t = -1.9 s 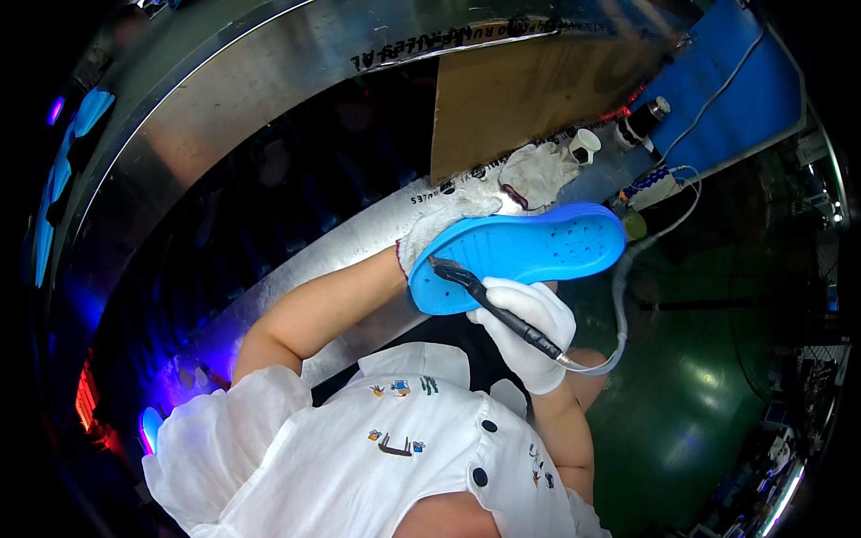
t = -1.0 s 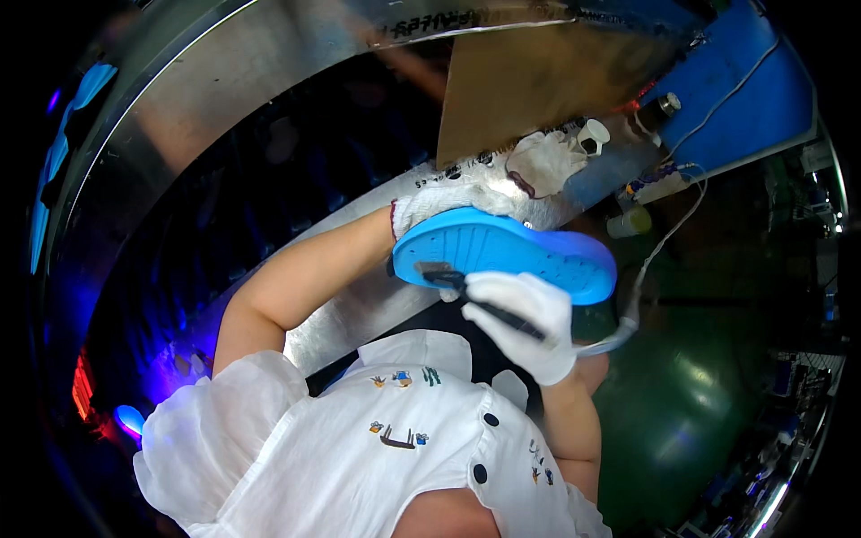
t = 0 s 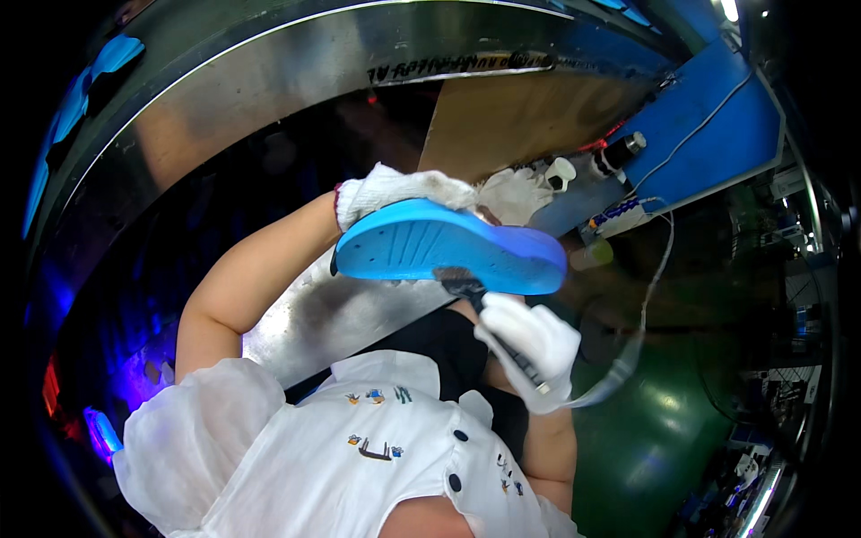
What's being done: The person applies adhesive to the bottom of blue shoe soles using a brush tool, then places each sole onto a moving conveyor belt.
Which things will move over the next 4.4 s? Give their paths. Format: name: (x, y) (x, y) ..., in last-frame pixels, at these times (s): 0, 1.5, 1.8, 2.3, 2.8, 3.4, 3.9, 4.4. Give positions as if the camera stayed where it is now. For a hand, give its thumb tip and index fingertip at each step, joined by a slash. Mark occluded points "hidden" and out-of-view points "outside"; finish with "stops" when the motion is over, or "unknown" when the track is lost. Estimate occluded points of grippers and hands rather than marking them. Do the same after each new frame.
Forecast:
black adhesive brush with hose: (498, 336) (531, 306) (514, 298) (500, 290) (480, 283) (457, 339) (465, 337) (443, 351)
blue shoe sole: (451, 250) outside stops
blue shoe sole: hidden (400, 233) (404, 246) (432, 244) (458, 254) (452, 242) (467, 238) (485, 283)
left hand: (466, 202)/(482, 218) (396, 328)/(390, 320) (350, 239)/(381, 248) (397, 238)/(454, 260) (409, 254)/(465, 271) (391, 243)/(465, 255) (419, 224)/(477, 240) (452, 223)/(479, 233)
right hand: (487, 334)/(485, 316) (520, 310)/(531, 296) (503, 296)/(511, 288) (489, 285)/(495, 278) (472, 284)/(483, 276) (452, 325)/(463, 314) (451, 327)/(462, 317) (442, 345)/(447, 326)

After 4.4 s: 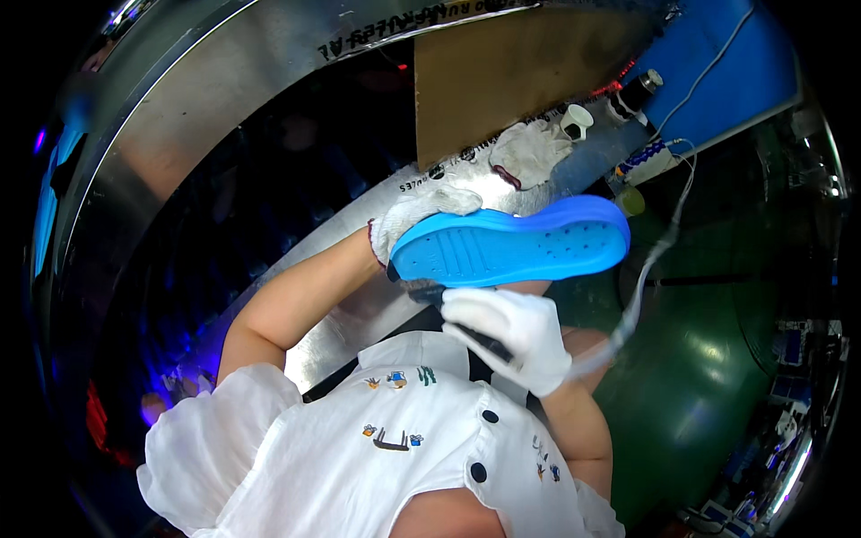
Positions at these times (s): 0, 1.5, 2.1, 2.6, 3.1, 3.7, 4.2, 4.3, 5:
black adhesive brush with hose: (464, 331) (544, 327) (539, 312) (526, 290) (560, 262) (531, 249) (481, 252) (488, 269) (476, 300)
blue shoe sole: (509, 247) (491, 203) hidden hidden hidden hidden hidden hidden hidden
blue shoe sole: hidden hidden hidden hidden (426, 226) (445, 225) (462, 227) (460, 224) (456, 218)
left hand: (462, 187)/(495, 193) (442, 152)/(493, 183) unknown
right hand: (463, 324)/(465, 304) (524, 317)/(530, 294) (519, 324)/(551, 300) (508, 298)/(523, 275) (551, 263)/(562, 247) (517, 246)/(525, 238) (476, 246)/(487, 230) (473, 256)/(484, 239) (465, 291)/(476, 276)

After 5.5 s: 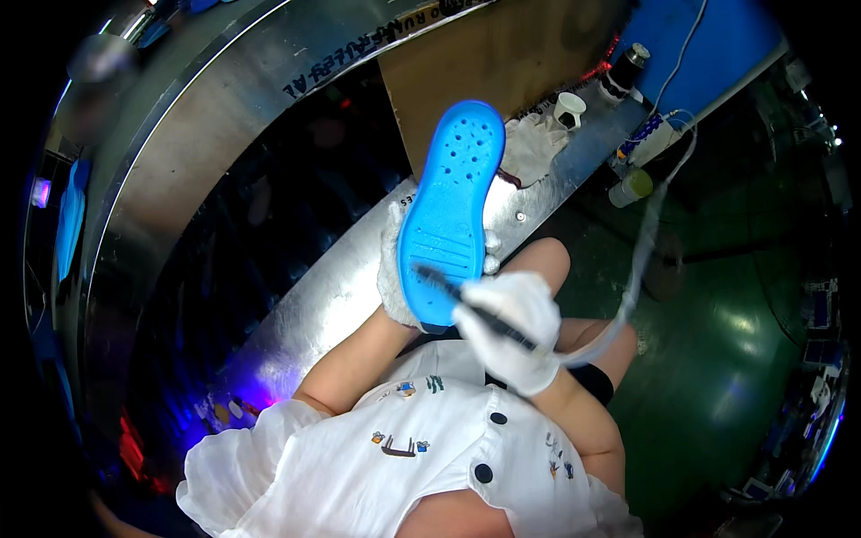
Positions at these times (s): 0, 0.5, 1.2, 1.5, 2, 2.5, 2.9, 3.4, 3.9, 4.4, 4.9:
black adhesive brush with hose: (479, 312) (468, 302) (488, 312) (495, 307) (509, 308) (540, 300) (558, 315) (502, 236) (477, 190) (455, 181) (459, 210)
blue shoe sole: (451, 213) (482, 224) (503, 243) (481, 233) (463, 218) (441, 205) (316, 133) (167, 20) stops
left hand: (384, 203)/(467, 203) (427, 182)/(485, 194) (455, 197)/(474, 197) (474, 177)/(499, 186) (451, 176)/(473, 177) (413, 135)/(435, 153) (214, 109)/(335, 93) unknown
right hand: (464, 304)/(473, 291) (459, 314)/(457, 298) (475, 324)/(465, 307) (496, 322)/(475, 298) (514, 324)/(483, 302) (528, 304)/(533, 283) (517, 328)/(536, 302) (489, 248)/(494, 226) (458, 199)/(465, 180) (440, 192)/(446, 172) (455, 245)/(461, 244)

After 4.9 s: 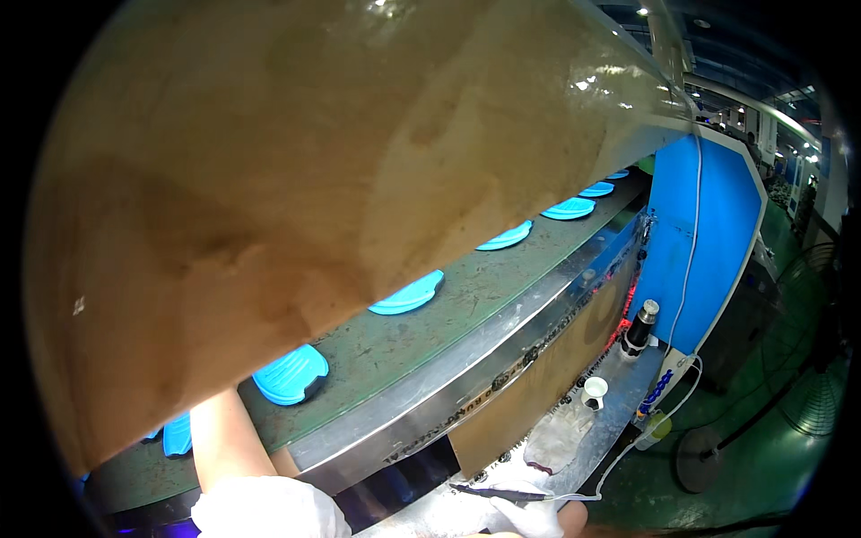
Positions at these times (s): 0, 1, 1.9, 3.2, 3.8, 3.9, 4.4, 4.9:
black adhesive brush with hose: (500, 494) (535, 511) (628, 492) outside (561, 529) outside outside outside
blue shoe sole: hidden (198, 386) (505, 507) (506, 490) (513, 490) (511, 489) (511, 488) (521, 489)
left hand: (275, 303)/(261, 298) (218, 339)/(225, 325) outside (465, 507)/(524, 505) (458, 513)/(524, 507) (453, 513)/(519, 505) (456, 506)/(525, 496) (468, 502)/(522, 499)
right hand: (496, 520)/(502, 519) (523, 522)/(526, 509) (601, 491)/(601, 478) outside outside/(536, 533) outside outside outside

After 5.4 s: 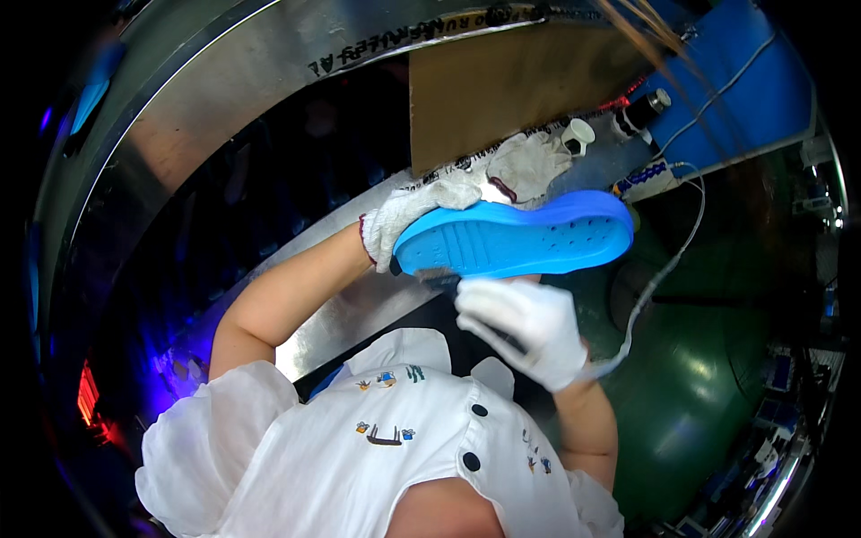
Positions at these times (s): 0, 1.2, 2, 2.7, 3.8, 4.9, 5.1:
black adhesive brush with hose: (484, 316) (562, 305) (576, 316) (552, 278) (500, 226) (495, 274) (510, 274)
blue shoe sole: (511, 239) (498, 205) outside outside hidden hidden hidden
blue shoe sole: (90, 102) (90, 102) (90, 102) (90, 102) (468, 219) (465, 203) (459, 198)
left hand: (474, 229)/(508, 220) (465, 153)/(492, 183) (144, 26)/outside (123, 141)/(130, 106) (412, 219)/(480, 236) (384, 216)/(469, 217) (385, 217)/(470, 220)
right hand: (478, 317)/(477, 300) (548, 306)/(549, 278) (562, 340)/(588, 301) (544, 280)/(549, 264) (490, 227)/(499, 218) (479, 272)/(490, 262) (470, 278)/(485, 264)

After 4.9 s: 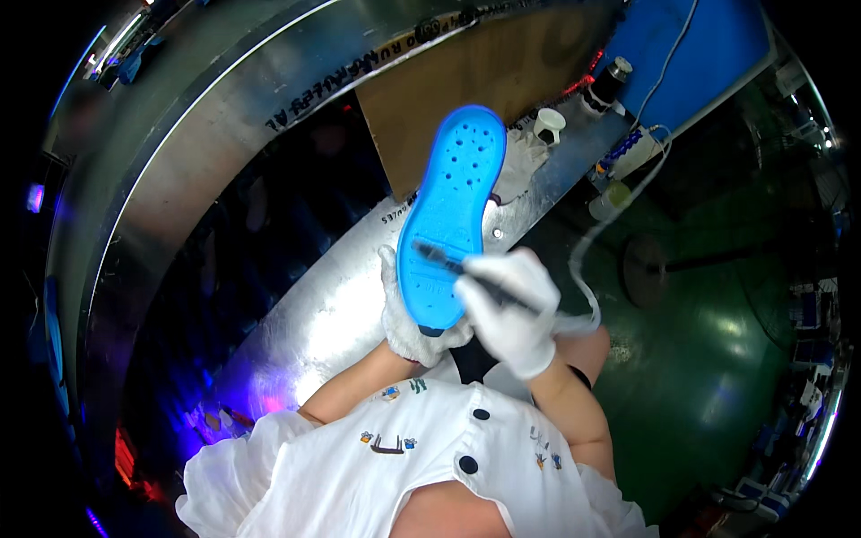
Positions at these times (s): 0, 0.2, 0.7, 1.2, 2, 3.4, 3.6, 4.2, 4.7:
black adhesive brush with hose: (482, 280) (497, 277) (491, 284) (463, 330) (471, 340) (498, 301) (509, 310) (461, 353) (483, 296)
blue shoe sole: (451, 218) (444, 214) (442, 218) (467, 232) (480, 252) (432, 238) (429, 236) (439, 225) (444, 222)
left hand: (372, 246)/(452, 230) (373, 246)/(454, 233) (368, 240)/(452, 237) (394, 210)/(450, 213) (432, 239)/(465, 213) (402, 203)/(436, 202) (384, 185)/(416, 200) (373, 166)/(433, 185) (370, 168)/(444, 189)
right hand: (466, 280)/(474, 269) (459, 288)/(470, 271) (464, 290)/(471, 273) (454, 332)/(444, 316) (446, 339)/(441, 323) (485, 314)/(470, 296) (489, 316)/(482, 294) (446, 359)/(435, 341) (471, 302)/(463, 285)

